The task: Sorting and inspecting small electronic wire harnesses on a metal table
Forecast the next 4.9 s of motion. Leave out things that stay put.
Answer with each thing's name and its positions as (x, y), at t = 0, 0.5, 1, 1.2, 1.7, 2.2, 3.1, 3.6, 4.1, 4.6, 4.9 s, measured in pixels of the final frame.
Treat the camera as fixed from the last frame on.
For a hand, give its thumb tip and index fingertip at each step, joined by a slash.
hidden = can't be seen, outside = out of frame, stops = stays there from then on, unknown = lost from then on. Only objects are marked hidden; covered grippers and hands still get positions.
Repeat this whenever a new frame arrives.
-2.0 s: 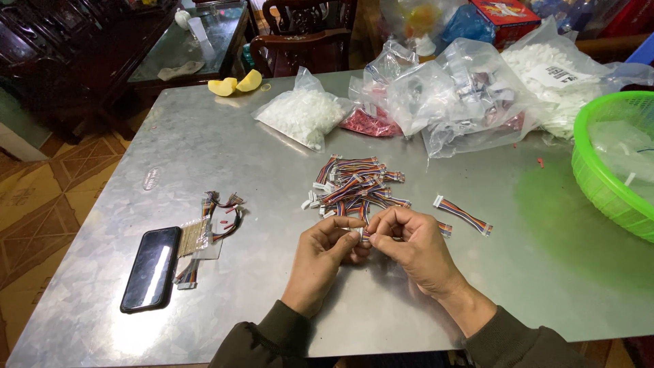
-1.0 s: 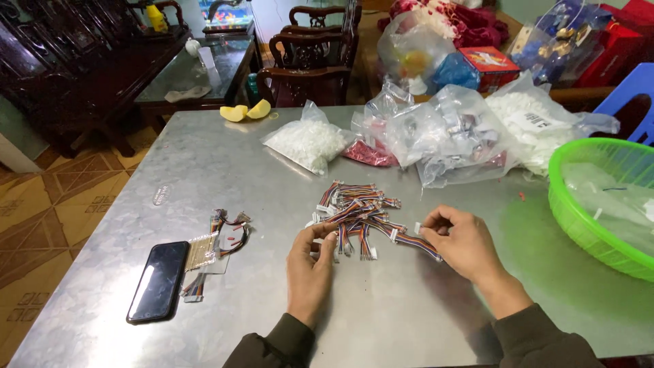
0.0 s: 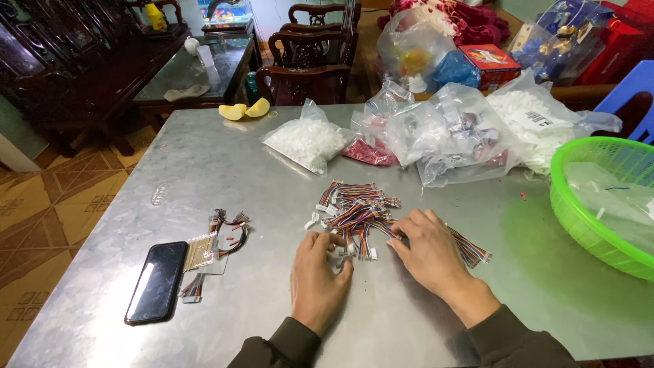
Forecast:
multicolored wire harness with loose ends: hidden hidden hidden (383, 211) (375, 216) (386, 239) (382, 244) (403, 250) (394, 241) (395, 245) (387, 250)
small white plastic connector housing: hidden hidden hidden hidden hidden (343, 246) (350, 257) (353, 263) (362, 251) (359, 246) (358, 246)
left hand: (346, 261)/(344, 249) (352, 271)/(361, 258) (362, 271)/(372, 260) (353, 265)/(344, 235) (353, 261)/(345, 236) (359, 253)/(351, 240) (375, 267)/(371, 272) (352, 271)/(349, 265) (363, 253)/(355, 260) (357, 247)/(363, 245) (357, 248)/(360, 241)
right hand: (389, 241)/(394, 231) (383, 240)/(390, 232) (388, 222)/(390, 224) (397, 217)/(398, 225) (392, 218)/(388, 224) (381, 254)/(378, 255) (375, 251)/(370, 249) (390, 240)/(397, 246) (386, 250)/(390, 251) (379, 251)/(384, 253) (374, 254)/(371, 251)

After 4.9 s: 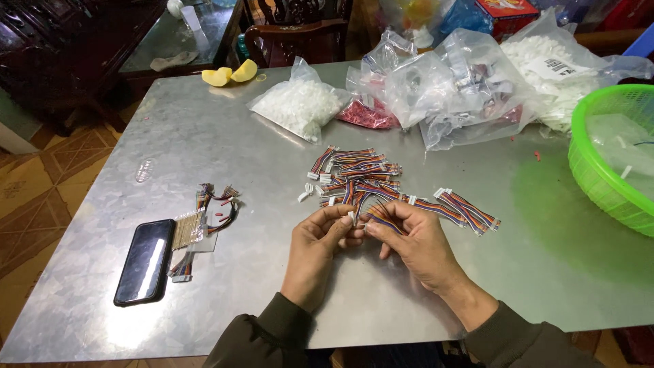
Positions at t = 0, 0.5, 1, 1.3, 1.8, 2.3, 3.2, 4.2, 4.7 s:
small white plastic connector housing: (352, 217) (353, 217) (355, 221) stops
left hand: (350, 219)/(353, 211) (351, 219)/(355, 208) (353, 221)/(357, 217) (352, 226)/(358, 215) (361, 224)/(361, 226) (363, 230)/(362, 215) (362, 224)/(361, 222) (363, 229)/(363, 213) (361, 229)/(361, 214)
right hand: (368, 225)/(365, 222) (368, 227)/(366, 222) (363, 239)/(366, 231) (367, 228)/(369, 231) (367, 229)/(374, 229) stops

